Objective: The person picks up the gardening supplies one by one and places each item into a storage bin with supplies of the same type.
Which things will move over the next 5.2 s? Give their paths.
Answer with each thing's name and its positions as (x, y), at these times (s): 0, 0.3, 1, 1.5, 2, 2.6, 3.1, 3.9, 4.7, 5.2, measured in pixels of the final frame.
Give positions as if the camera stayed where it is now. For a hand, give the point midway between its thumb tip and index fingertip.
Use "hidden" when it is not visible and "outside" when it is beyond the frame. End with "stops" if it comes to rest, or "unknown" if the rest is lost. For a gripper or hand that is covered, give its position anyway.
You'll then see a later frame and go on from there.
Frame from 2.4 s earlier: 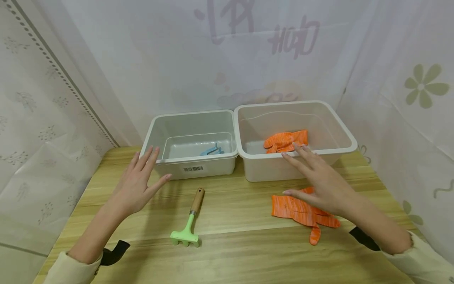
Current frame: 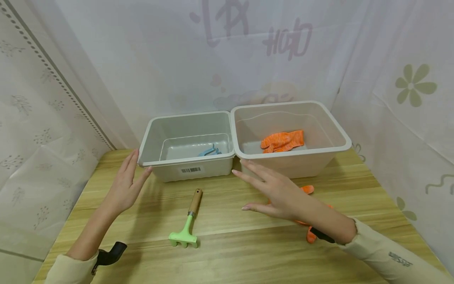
right hand: (232, 191) (229, 192) (219, 194) (212, 192) (207, 192) (196, 196) (191, 201) (187, 204) (182, 206) (181, 206)

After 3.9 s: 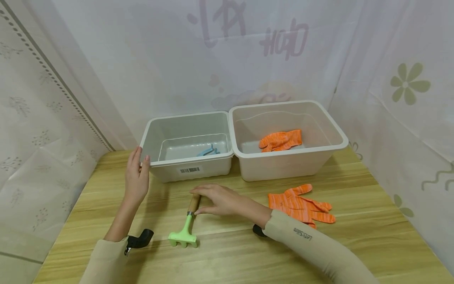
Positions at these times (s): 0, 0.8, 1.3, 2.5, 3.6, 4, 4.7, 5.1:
right hand: (186, 204) (181, 206) (181, 206) (181, 218) (182, 221) (182, 220) (184, 216) (184, 215)

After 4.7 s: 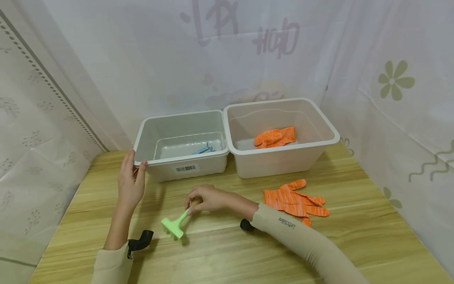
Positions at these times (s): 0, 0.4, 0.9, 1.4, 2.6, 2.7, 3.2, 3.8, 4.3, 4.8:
green hand rake with wooden handle: (184, 215) (184, 214) (182, 212) (181, 206) (176, 190) (176, 188) (176, 179) (175, 173) (176, 166) (177, 160)
right hand: (181, 214) (181, 213) (179, 211) (178, 205) (174, 190) (174, 189) (174, 180) (173, 174) (174, 167) (175, 160)

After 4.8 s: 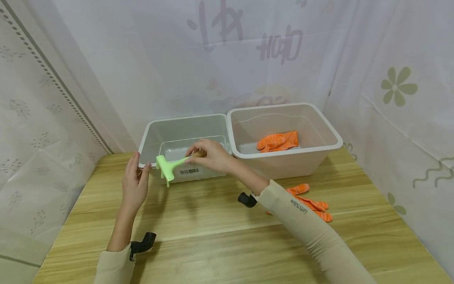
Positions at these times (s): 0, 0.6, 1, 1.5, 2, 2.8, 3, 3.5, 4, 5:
green hand rake with wooden handle: (181, 162) (182, 154) (181, 152) (182, 146) (181, 141) (182, 135) (182, 134) (182, 134) (180, 138) (182, 140)
right hand: (179, 162) (180, 154) (181, 151) (181, 146) (180, 141) (181, 135) (181, 134) (181, 133) (181, 136) (182, 139)

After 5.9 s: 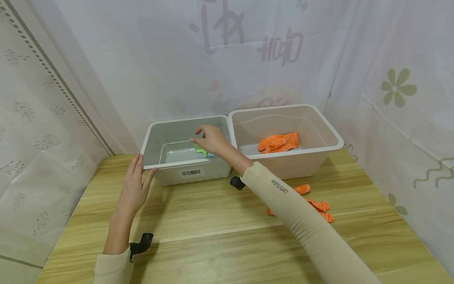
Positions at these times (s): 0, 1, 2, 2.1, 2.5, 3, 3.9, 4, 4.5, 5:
right hand: (186, 136) (187, 141) (196, 143) (198, 143) (209, 142) (221, 138) (240, 133) (242, 133) (260, 131) (279, 128)

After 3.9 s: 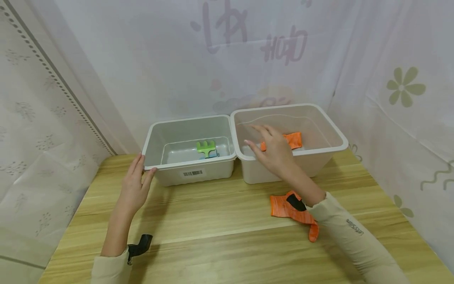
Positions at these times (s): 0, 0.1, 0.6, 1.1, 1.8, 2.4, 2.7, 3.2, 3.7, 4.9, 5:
right hand: (242, 133) (244, 133) (263, 131) (282, 129) (305, 128) (313, 129) (315, 130) (322, 132) (327, 136) stops

